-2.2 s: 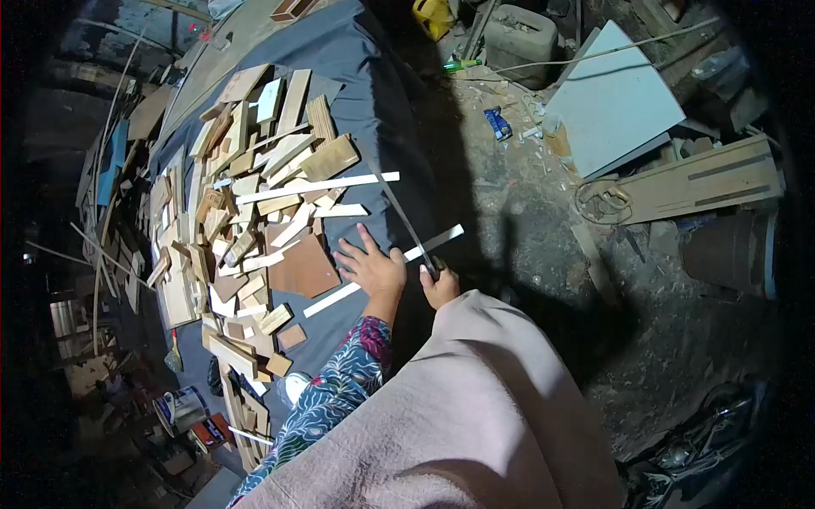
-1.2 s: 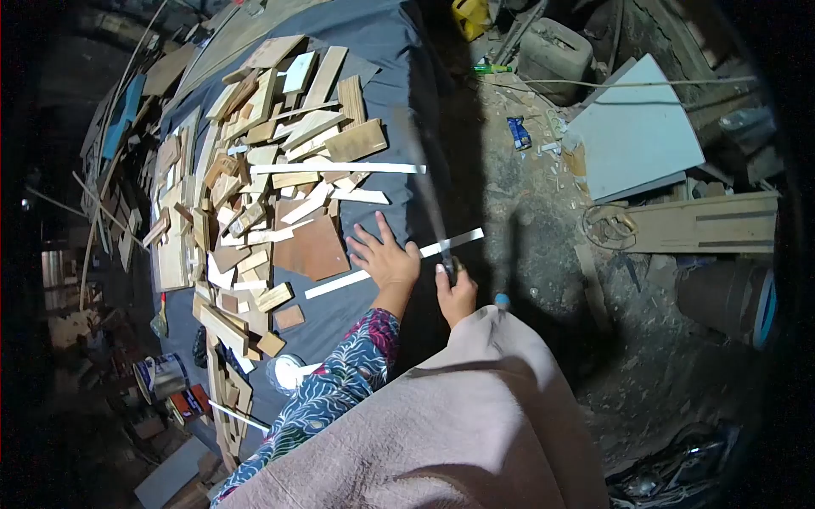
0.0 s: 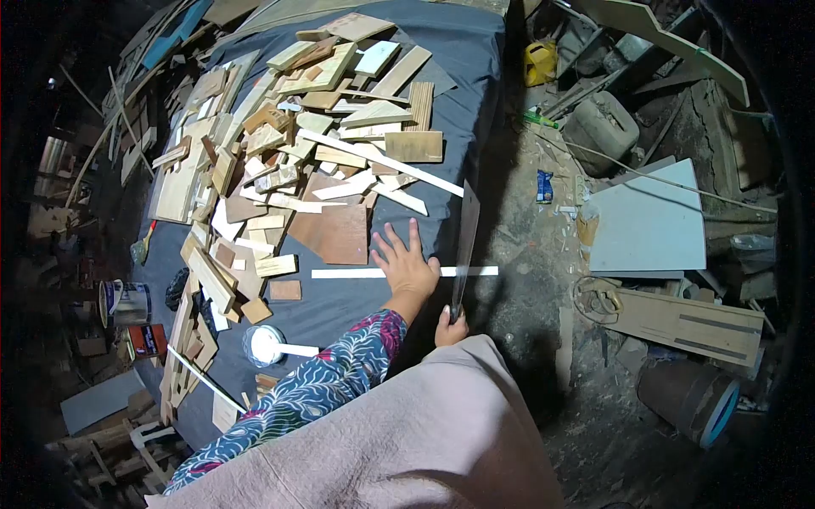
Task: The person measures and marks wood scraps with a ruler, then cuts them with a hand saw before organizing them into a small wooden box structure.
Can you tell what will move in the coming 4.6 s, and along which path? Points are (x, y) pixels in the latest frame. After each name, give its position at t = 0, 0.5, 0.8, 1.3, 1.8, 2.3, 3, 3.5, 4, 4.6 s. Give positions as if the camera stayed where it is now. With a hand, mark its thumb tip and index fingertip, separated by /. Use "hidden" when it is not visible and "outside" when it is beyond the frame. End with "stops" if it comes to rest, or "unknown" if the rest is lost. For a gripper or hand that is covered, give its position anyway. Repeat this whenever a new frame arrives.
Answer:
hand saw with black and orange handle: (462, 267) (460, 303) (550, 260) (536, 254) (523, 287) (504, 269) (552, 290) (536, 292) (546, 298) (526, 322)
long thin wooden strip: (405, 272) (406, 272) (408, 272) (405, 277) (400, 277) (393, 288) (395, 287) (379, 293) (393, 293) (392, 299)
left hand: (430, 260)/(410, 220) (430, 260)/(409, 220) (435, 256)/(409, 221) (434, 295)/(426, 249) (417, 284)/(429, 271) (409, 297)/(416, 281) (379, 285)/(386, 271) (368, 295)/(369, 284) (410, 285)/(399, 264) (412, 282)/(400, 261)
right hand: (443, 310)/(451, 309) (447, 316)/(455, 318) (502, 288)/(514, 287) (491, 283)/(496, 279) (495, 328)/(487, 334) (477, 313)/(488, 316) (486, 306)/(503, 311) (480, 309)/(490, 318) (480, 319)/(498, 320) (474, 344)/(488, 344)

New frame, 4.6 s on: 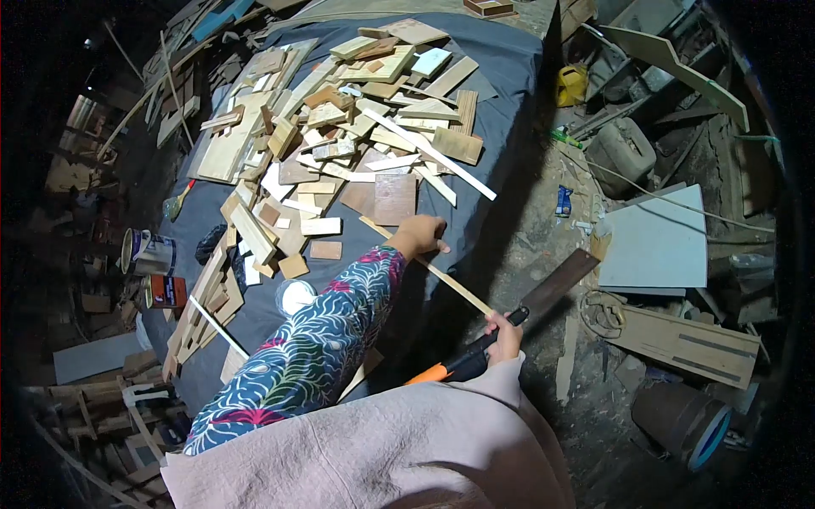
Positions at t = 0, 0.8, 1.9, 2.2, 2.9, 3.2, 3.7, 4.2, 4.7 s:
hand saw with black and orange handle: (541, 298) (573, 265) (552, 211) (546, 201) (490, 226) (488, 221) (487, 230) stops
long thin wooden strip: (427, 265) (442, 258) (439, 218) (436, 220) (430, 220) stops
left hand: (447, 251)/(437, 233) (477, 266)/(467, 255) (469, 203)/(460, 175) (466, 203)/(452, 174) (463, 200)/(452, 173) unknown
right hand: (494, 313)/(506, 316) (524, 279)/(538, 282) (515, 233)/(526, 236) (522, 224)/(524, 237) (476, 267)/(475, 274) (474, 264)/(475, 269) stops

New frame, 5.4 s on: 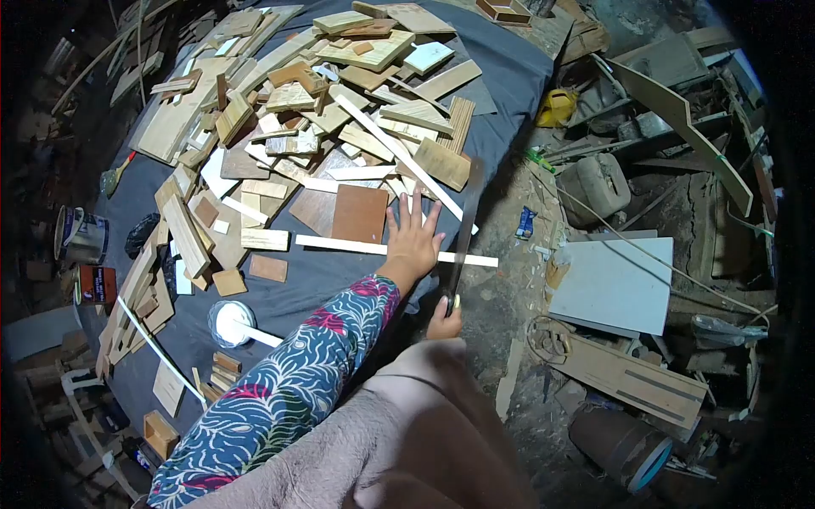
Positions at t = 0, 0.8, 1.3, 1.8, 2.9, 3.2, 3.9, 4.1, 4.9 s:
hand saw with black and orange handle: (461, 255) (456, 270) (463, 250) (457, 269) (458, 268) (457, 271) (462, 259) (463, 249) (550, 240)
right hand: (443, 300)/(448, 303) (438, 304)/(449, 302) (441, 294)/(449, 293) (439, 300)/(447, 301) (439, 299)/(444, 304) (441, 305)/(447, 305) (443, 296)/(450, 294) (443, 291)/(450, 289) (502, 244)/(503, 251)

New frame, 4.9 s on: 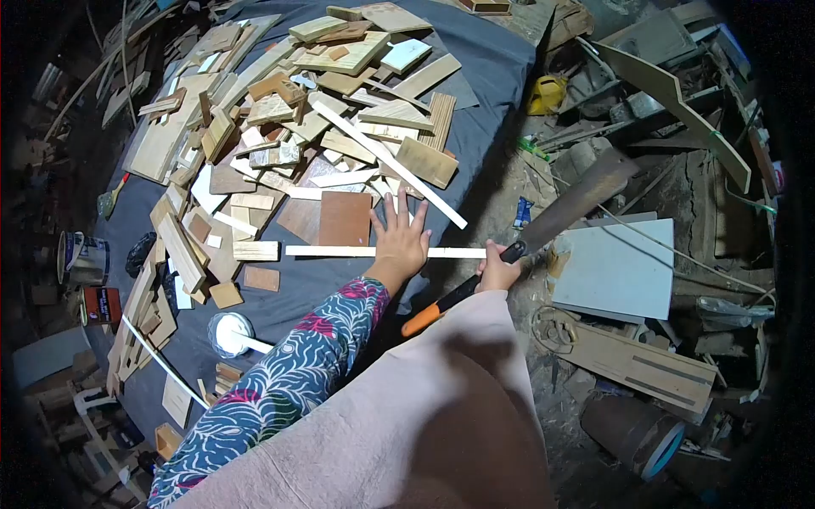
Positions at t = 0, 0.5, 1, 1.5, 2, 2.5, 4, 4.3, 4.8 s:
hand saw with black and orange handle: (540, 232) (526, 217) (545, 276) (564, 338) (596, 360) (517, 406) (466, 235) (457, 214) (478, 220)
long thin wooden strip: (388, 252) (387, 252) (364, 251) (358, 243) (354, 244) (354, 244) (354, 244) (355, 242) (371, 245)
short white wooden piece: hidden hidden (465, 271) (479, 347) (485, 354) (419, 419) (382, 310) (400, 268) (421, 265)
right hand: (490, 239)/(492, 245) (490, 232)/(494, 243) (489, 270)/(491, 277) (507, 343)/(510, 345) (515, 355)/(514, 358) (438, 405)/(445, 406) (438, 286)/(446, 285) (435, 253)/(442, 253) (445, 271)/(449, 265)

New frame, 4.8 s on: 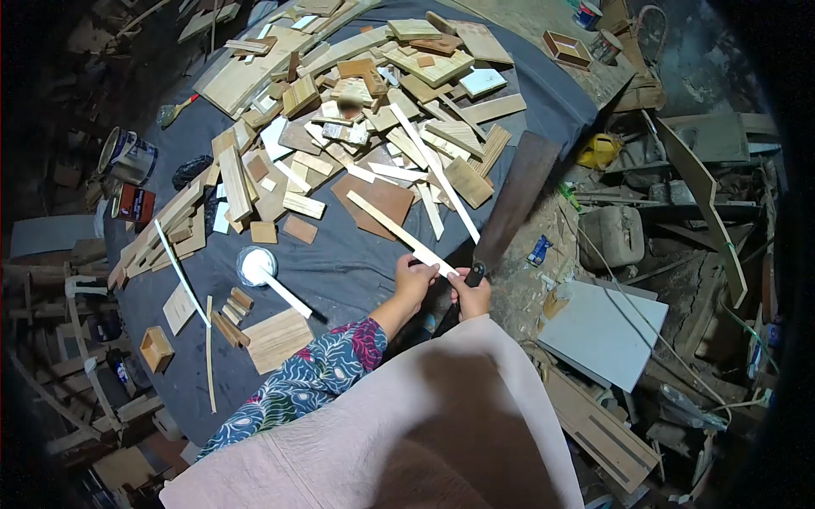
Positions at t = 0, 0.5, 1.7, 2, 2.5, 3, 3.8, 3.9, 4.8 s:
hand saw with black and orange handle: (492, 244) (518, 256) (583, 406) (557, 426) (524, 394) (519, 384) (531, 407) (537, 412) (540, 417)
long thin wooden strip: (402, 234) (400, 260) (440, 343) (408, 358) (344, 331) (325, 328) (344, 336) (354, 336) (365, 354)
short white wooden piece: (436, 263) (452, 277) (499, 384) (471, 398) (429, 371) (414, 357) (422, 368) (437, 364) (435, 382)
left hand: (436, 265)/(422, 257) (443, 275)/(445, 265) (479, 361)/(500, 363) (443, 376)/(469, 370) (395, 356)/(419, 346) (374, 346)/(397, 340) (382, 353)/(405, 347) (390, 360)/(403, 359) (399, 373)/(398, 363)
right hand: (452, 274)/(457, 271) (473, 289)/(478, 280) (509, 400)/(525, 386) (485, 413)/(501, 400) (445, 390)/(464, 374) (443, 374)/(455, 365) (452, 388)/(461, 383) (462, 389)/(471, 386) (460, 399)/(473, 390)

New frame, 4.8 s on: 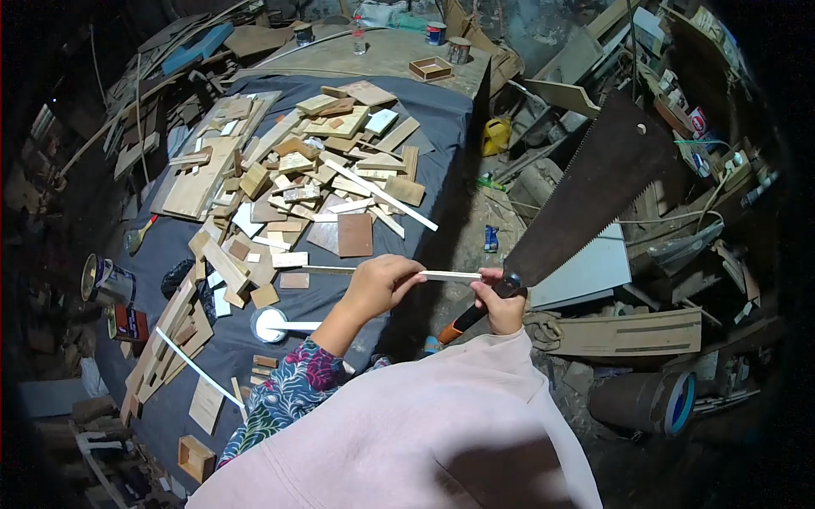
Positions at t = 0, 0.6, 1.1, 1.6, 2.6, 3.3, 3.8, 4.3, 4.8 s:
hand saw with black and orange handle: (536, 256) (536, 260) (536, 263) (528, 260) (506, 249) (471, 262) (451, 279) stops
long thin wooden strip: (393, 272) (393, 273) (392, 275) (392, 283) (392, 276) (387, 269) (373, 291) stops
short white wooden piece: (451, 275) (449, 274) (450, 277) (449, 277) (444, 271) (421, 274) (408, 296) stops
left hand: (423, 277)/(418, 270) (416, 280)/(415, 270) (416, 280)/(415, 274) (416, 281)/(414, 278) (417, 274)/(410, 272) (402, 270)/(395, 267) (387, 291)/(382, 286) (387, 292)/(386, 286) (392, 296)/(386, 295)
right hand: (476, 283)/(481, 272) (477, 282)/(480, 275) (478, 283)/(482, 275) (477, 281)/(480, 272) (467, 273)/(471, 269) (437, 278)/(441, 279) (424, 298)/(429, 299) stops

